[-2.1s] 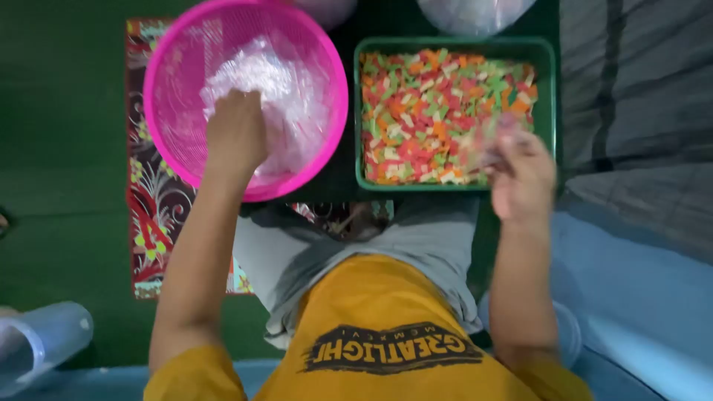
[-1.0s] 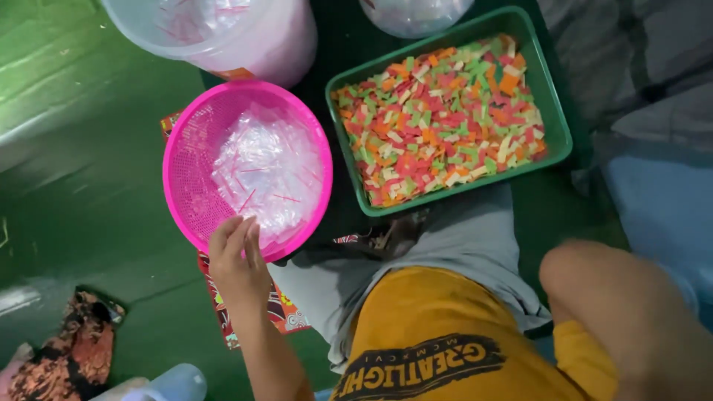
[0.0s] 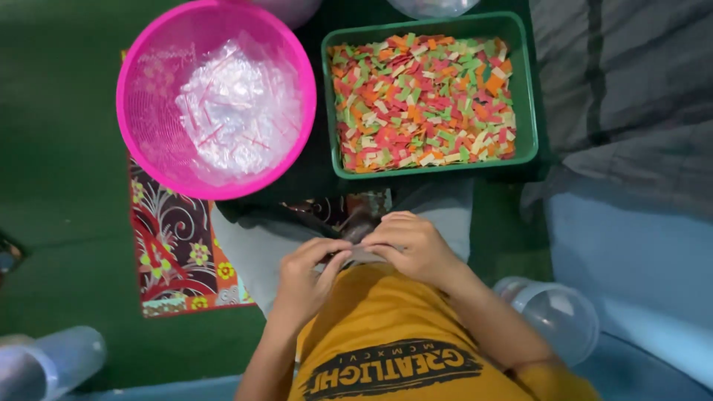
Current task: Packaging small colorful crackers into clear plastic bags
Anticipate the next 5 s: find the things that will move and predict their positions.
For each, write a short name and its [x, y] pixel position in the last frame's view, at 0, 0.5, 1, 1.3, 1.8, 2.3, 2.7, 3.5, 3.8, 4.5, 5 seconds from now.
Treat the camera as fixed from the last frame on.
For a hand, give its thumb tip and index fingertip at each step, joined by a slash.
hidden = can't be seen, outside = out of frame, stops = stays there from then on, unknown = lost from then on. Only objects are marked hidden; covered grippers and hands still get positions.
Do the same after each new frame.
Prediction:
small clear zip bag: [360, 252] [364, 239] [362, 241] [375, 224] [334, 142] [360, 126] [363, 137] [359, 199] [350, 223] hidden hidden
pinch of colorful crackers: hidden hidden hidden hidden [393, 108] [385, 111] [361, 130] hidden hidden hidden hidden
left hand: [349, 250]/[350, 246] [375, 259]/[369, 254] [359, 262]/[360, 252] [344, 239]/[354, 231] [335, 150]/[329, 147] [353, 135]/[349, 120] [364, 139]/[355, 121] [359, 199]/[359, 192] [349, 221]/[351, 222] [192, 145]/[194, 153] [211, 170]/[207, 165]
right hand: [363, 242]/[362, 241] [371, 252]/[376, 248] [370, 243]/[372, 243] [380, 199]/[375, 195] [395, 118]/[394, 107] [389, 119]/[389, 105] [367, 135]/[364, 118] [359, 194]/[362, 189] [347, 219]/[351, 221] [608, 159]/[602, 173] [367, 120]/[377, 97]

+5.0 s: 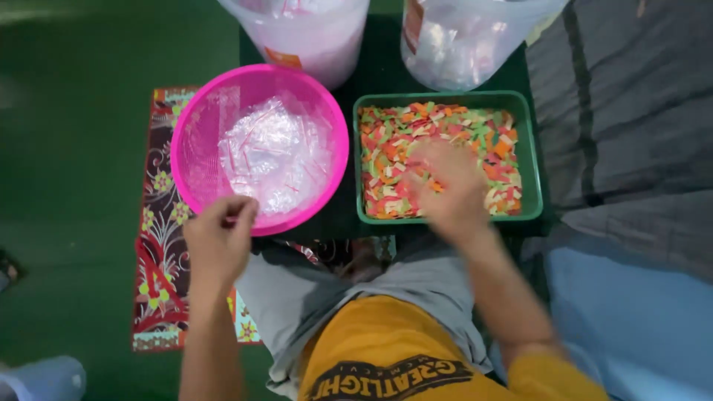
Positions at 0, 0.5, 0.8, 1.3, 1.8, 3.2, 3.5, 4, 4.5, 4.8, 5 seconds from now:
small clear zip bag: [254, 203] [359, 251] [371, 263] [382, 280] [344, 244] [388, 186] [393, 203] [386, 232] [570, 156] hidden hidden
pinch of colorful crackers: hidden hidden hidden hidden [413, 163] [392, 189] [394, 207] [386, 236] [541, 151] hidden hidden
left hand: [260, 208]/[257, 203] [367, 277]/[361, 274] [365, 271]/[365, 267] [370, 297]/[377, 293] [341, 248]/[341, 246] [379, 192]/[377, 162] [388, 206]/[384, 184] [379, 228]/[386, 224] [289, 193]/[283, 167] [278, 189]/[287, 187] [279, 185]/[284, 188]
right hand: [405, 174]/[415, 156] [364, 270]/[367, 267] [377, 273]/[385, 276] [392, 294]/[404, 290] [404, 173]/[418, 147] [391, 201]/[400, 173] [395, 204]/[395, 198] [388, 226]/[390, 226] [601, 176]/[591, 178] [613, 70]/[660, 34] [486, 103]/[515, 61]

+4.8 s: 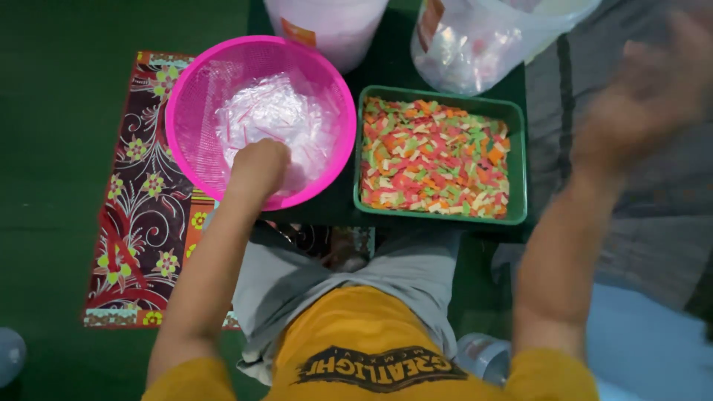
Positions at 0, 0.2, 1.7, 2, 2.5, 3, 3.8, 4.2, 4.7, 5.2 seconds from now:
small clear zip bag: hidden hidden [269, 153] [314, 185] [353, 224] [371, 260] [361, 257] [362, 258] [359, 255] [376, 227]
left hand: [274, 163]/[281, 164] [276, 159]/[281, 163] [272, 143]/[259, 128] [321, 183]/[313, 170] [358, 237]/[355, 229] [361, 285]/[363, 270] [362, 261]/[354, 261] [360, 260]/[353, 262] [359, 262]/[354, 262] [373, 230]/[374, 218]
right hand: [615, 85]/[662, 55] [495, 101]/[529, 64] [379, 221]/[378, 216] [361, 232]/[361, 218] [365, 232]/[364, 235] [378, 257]/[392, 259] [407, 189]/[406, 181] [412, 193]/[409, 180] [413, 189]/[411, 181] [418, 179]/[417, 172]

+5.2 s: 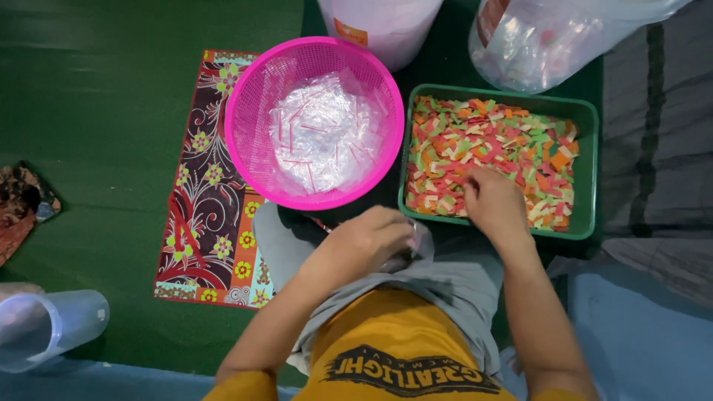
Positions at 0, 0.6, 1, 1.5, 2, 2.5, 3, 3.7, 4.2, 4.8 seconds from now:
small clear zip bag: [419, 239] [439, 187] [441, 188] [439, 189] [441, 188] [437, 185] [438, 198] [456, 198] hidden hidden
pinch of colorful crackers: [466, 178] [478, 172] [474, 173] [471, 176] [459, 182] [437, 184] [437, 200] [454, 199] hidden hidden
left hand: [415, 242]/[417, 230] [431, 188]/[435, 184] [429, 189]/[437, 186] [429, 193]/[436, 188] [433, 195]/[433, 166] [434, 194]/[432, 165] [439, 202]/[440, 193] [407, 184]/[404, 166] [327, 183]/[317, 183] [322, 187]/[319, 142]
right hand: [467, 188]/[466, 180] [480, 179]/[481, 164] [478, 179]/[481, 167] [475, 182]/[478, 169] [463, 185]/[466, 174] [437, 193]/[452, 172] [441, 198]/[446, 190] [468, 192]/[471, 189] outside [449, 200]/[452, 191]

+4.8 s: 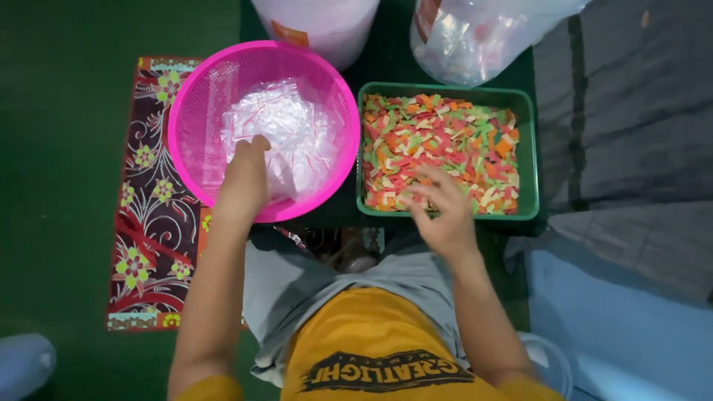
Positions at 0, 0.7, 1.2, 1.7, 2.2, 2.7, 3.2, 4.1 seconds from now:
small clear zip bag: hidden [358, 252] [370, 239] [365, 235] [375, 246] [360, 241] [369, 189] [383, 186]
left hand: [276, 195]/[269, 149] [346, 246]/[347, 242] [358, 250]/[360, 247] [359, 247]/[354, 250] [361, 276]/[366, 264] [348, 250]/[354, 243] [363, 194]/[362, 193] [368, 177]/[363, 171]
right hand: [404, 197]/[406, 188] [364, 244]/[361, 242] [358, 252]/[366, 247] [371, 245]/[369, 246] [382, 257]/[386, 254] [391, 194]/[399, 169] [402, 179]/[404, 171] [396, 190]/[396, 175]

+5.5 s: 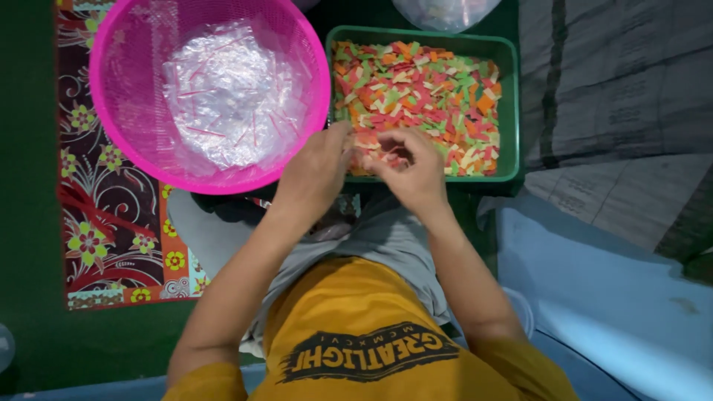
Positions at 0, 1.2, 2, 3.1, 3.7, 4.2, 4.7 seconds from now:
small clear zip bag: [363, 154] [396, 168] hidden hidden hidden hidden hidden
small clear zip bag: hidden hidden [243, 147] [327, 202] [330, 214] [335, 207] [332, 204]
pinch of colorful crackers: [363, 154] [395, 159] hidden hidden hidden hidden hidden
left hand: [353, 151]/[350, 129] [333, 153]/[326, 142] [258, 152]/[261, 145] [311, 210]/[309, 212] [335, 225]/[328, 223] [321, 223]/[329, 220] [328, 220]/[320, 214]
right hand: [363, 159]/[377, 137] [414, 154]/[413, 161] [374, 142]/[394, 94] [348, 197]/[374, 164] [331, 217]/[333, 215] [340, 212]/[338, 219] [326, 223]/[332, 213]

